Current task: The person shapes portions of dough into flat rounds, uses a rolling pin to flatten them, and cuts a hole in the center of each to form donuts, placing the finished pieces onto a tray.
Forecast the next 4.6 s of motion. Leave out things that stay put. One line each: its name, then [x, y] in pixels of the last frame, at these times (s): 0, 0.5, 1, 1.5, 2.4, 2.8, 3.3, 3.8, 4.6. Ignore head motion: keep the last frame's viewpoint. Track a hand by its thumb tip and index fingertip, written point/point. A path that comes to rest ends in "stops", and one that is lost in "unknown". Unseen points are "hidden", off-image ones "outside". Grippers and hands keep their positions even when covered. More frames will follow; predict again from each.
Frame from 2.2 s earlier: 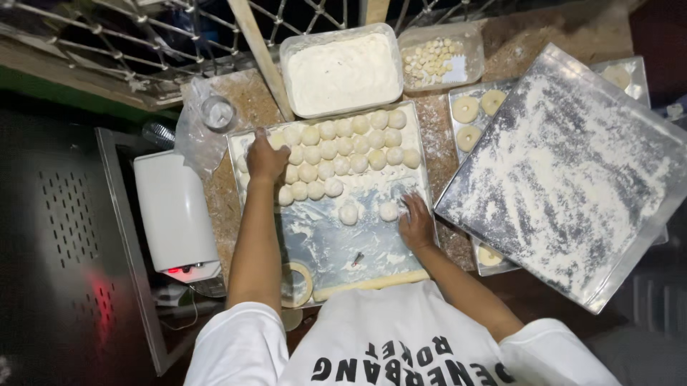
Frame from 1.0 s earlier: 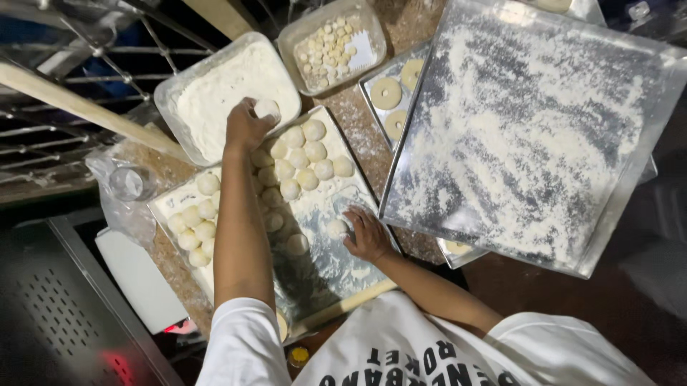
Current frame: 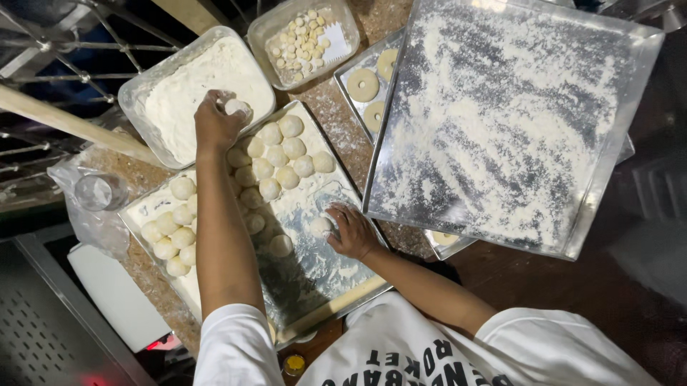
dough ball: [237, 109] [232, 117] [237, 109] [241, 106] [252, 275] [249, 277] [222, 286] [234, 283] [234, 283]
dough ball: [280, 246] [280, 246] [280, 246] [280, 246] [280, 246] [275, 249] [269, 266] [273, 263] [278, 260]
dough ball: [320, 226] [320, 226] [320, 226] [320, 226] [320, 226] [318, 231] [315, 237] [312, 243] [305, 249]
left hand: [241, 112]/[230, 99] [240, 122]/[231, 111] [244, 113]/[230, 112] [248, 111]/[237, 106] [274, 282]/[258, 260] [261, 290]/[246, 264] [253, 292]/[238, 264] [277, 274]/[274, 250] [281, 272]/[279, 248]
right hand: [331, 233]/[327, 211] [330, 234]/[327, 215] [332, 230]/[329, 207] [334, 228]/[332, 206] [333, 227]/[329, 206] [304, 252]/[261, 250] [293, 265]/[271, 236] [321, 259]/[302, 235] [316, 257]/[290, 241]

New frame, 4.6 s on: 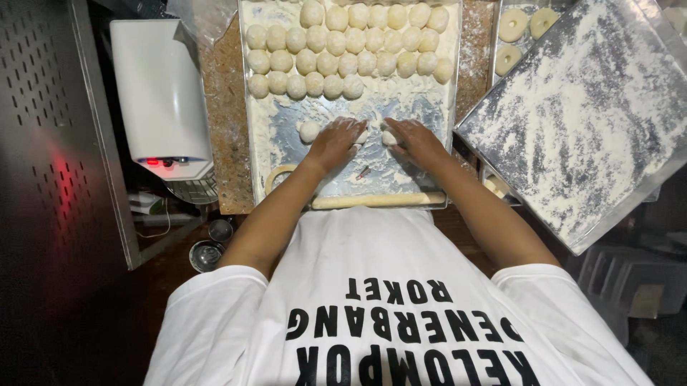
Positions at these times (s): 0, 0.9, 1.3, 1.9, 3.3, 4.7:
dough ball: [309, 132] [313, 132] [328, 136] stops
dough ball: [390, 136] [394, 136] [398, 135] [403, 127] stops
wooden rolling pin: [378, 200] [378, 200] [378, 200] [371, 201] [371, 134] [376, 108]
left hand: [355, 146]/[366, 123] [314, 148]/[314, 122] [329, 146]/[338, 124] [311, 181]/[302, 172] [337, 129]/[327, 99] [361, 83]/[334, 53]
right hand: [395, 148]/[385, 120] [401, 147]/[396, 126] [405, 148]/[400, 126] [410, 208]/[414, 189] [408, 117]/[413, 96] unknown

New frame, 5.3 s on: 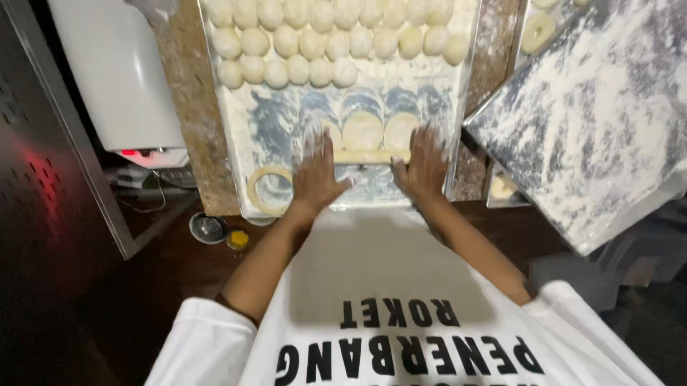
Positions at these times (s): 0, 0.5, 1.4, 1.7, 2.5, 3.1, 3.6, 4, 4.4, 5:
dough ball: [327, 134] [322, 134] [313, 133] [313, 130] [310, 134] [310, 134] [310, 134] [310, 134] [310, 134] [305, 150]
dough ball: [363, 132] [363, 132] [348, 135] [354, 135] stops
wooden rolling pin: [369, 157] [369, 141] [366, 189] [366, 189] [362, 190] [359, 119] [361, 108] [363, 151] [353, 196] [345, 210]
beige ring cutter: [272, 190] [272, 190] [272, 190] [272, 190] [272, 190] [272, 190] [272, 190] [272, 190] [269, 194] [301, 150]
left hand: [357, 168]/[328, 117] [359, 146]/[335, 97] [308, 133]/[302, 118] [328, 139]/[322, 106] [320, 196]/[327, 170] [338, 130]/[304, 77] [338, 128]/[310, 84] [330, 168]/[309, 116] [290, 214]/[264, 173] [316, 171]/[297, 123]
right hand: [396, 146]/[418, 115] [407, 117]/[435, 85] [371, 132]/[371, 117] [407, 135]/[405, 118] [404, 196]/[411, 167] [389, 127]/[419, 84] unknown

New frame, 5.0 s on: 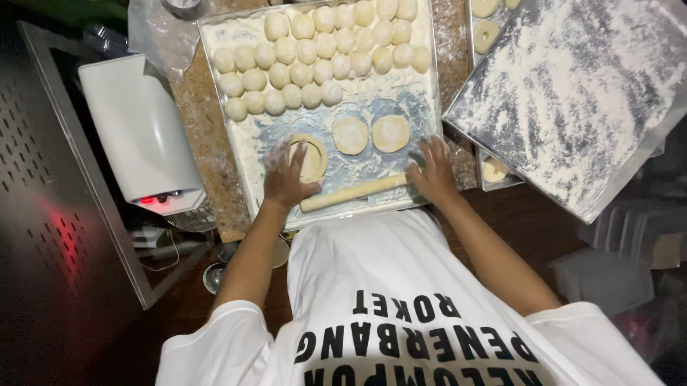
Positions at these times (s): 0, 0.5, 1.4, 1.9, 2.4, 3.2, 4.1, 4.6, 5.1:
dough ball: [308, 160] [294, 146] [292, 135] [280, 147] [288, 129] [320, 164] [320, 155] [306, 143] [267, 130]
beige ring cutter: [305, 159] [290, 146] [289, 137] [280, 149] [283, 131] [313, 157] [309, 147] [300, 142] [270, 129]
left hand: [321, 179]/[298, 137] [321, 168]/[285, 134] [319, 159]/[283, 127] [316, 154]/[274, 127] [328, 151]/[284, 124] [335, 173]/[294, 147] [330, 157]/[290, 132] [327, 165]/[285, 141] [318, 154]/[270, 135]
right hand: [412, 163]/[418, 144] [354, 89]/[364, 78] [407, 131]/[400, 121] [401, 114]/[395, 100] [367, 97]/[361, 87] [360, 97]/[357, 91] [416, 147]/[420, 138] [417, 187]/[419, 182] [417, 177]/[418, 165]

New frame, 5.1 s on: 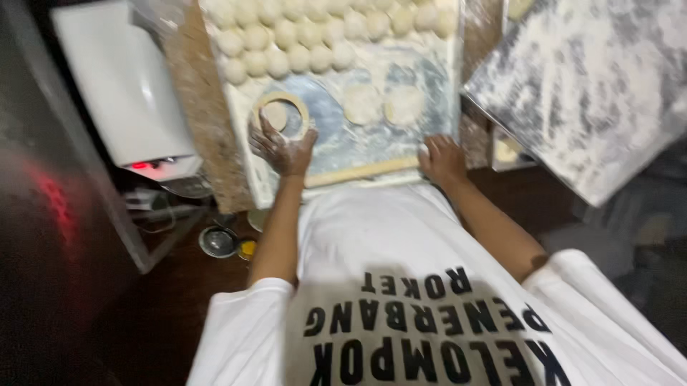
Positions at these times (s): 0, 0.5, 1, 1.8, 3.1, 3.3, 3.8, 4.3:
dough ball: [275, 116] [310, 117] stops
dough ball: [363, 105] [363, 105] [362, 123] [395, 126] [391, 115] [405, 152] [409, 103] [409, 103]
dough ball: [405, 105] [405, 105] [405, 105] [405, 105] [405, 105] [405, 105] [421, 88] [411, 114]
beige ring cutter: [280, 118] [348, 149] [351, 125] [380, 125] [359, 121] [365, 133] [411, 83] [406, 116]
left hand: [328, 142]/[278, 122] [362, 158]/[339, 127] [375, 155]/[355, 113] [386, 159]/[373, 114] [378, 150]/[346, 111] [388, 148]/[359, 110] [419, 140]/[409, 98] [421, 153]/[404, 109]

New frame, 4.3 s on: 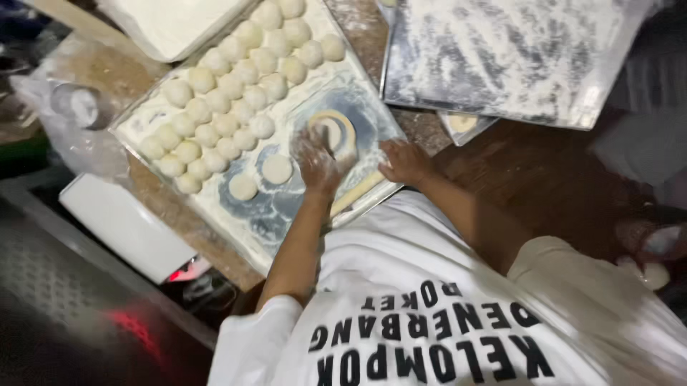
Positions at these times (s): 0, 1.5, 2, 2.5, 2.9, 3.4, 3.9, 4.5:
dough ball: [277, 168] [277, 168] [277, 168] [277, 168] [277, 168] [268, 173] [299, 158] [298, 140]
dough ball: [331, 134] [335, 144] [359, 152] [358, 121] [363, 160] [320, 120] stops
beige ring cutter: [331, 135] [332, 142] [348, 142] [350, 117] [355, 150] [279, 168] [302, 151] [302, 134]
left hand: [364, 158]/[325, 130] [360, 156]/[325, 127] [362, 156]/[330, 122] [368, 150]/[335, 114] [367, 157]/[339, 124] [313, 172]/[259, 173] [332, 174]/[291, 155] [335, 174]/[298, 156]
right hand: [384, 174]/[387, 154] [376, 175]/[373, 149] [378, 165]/[377, 140] [379, 169]/[378, 146] [381, 170]/[381, 147] [381, 165]/[377, 139] [380, 164]/[379, 138] [371, 188]/[367, 176]

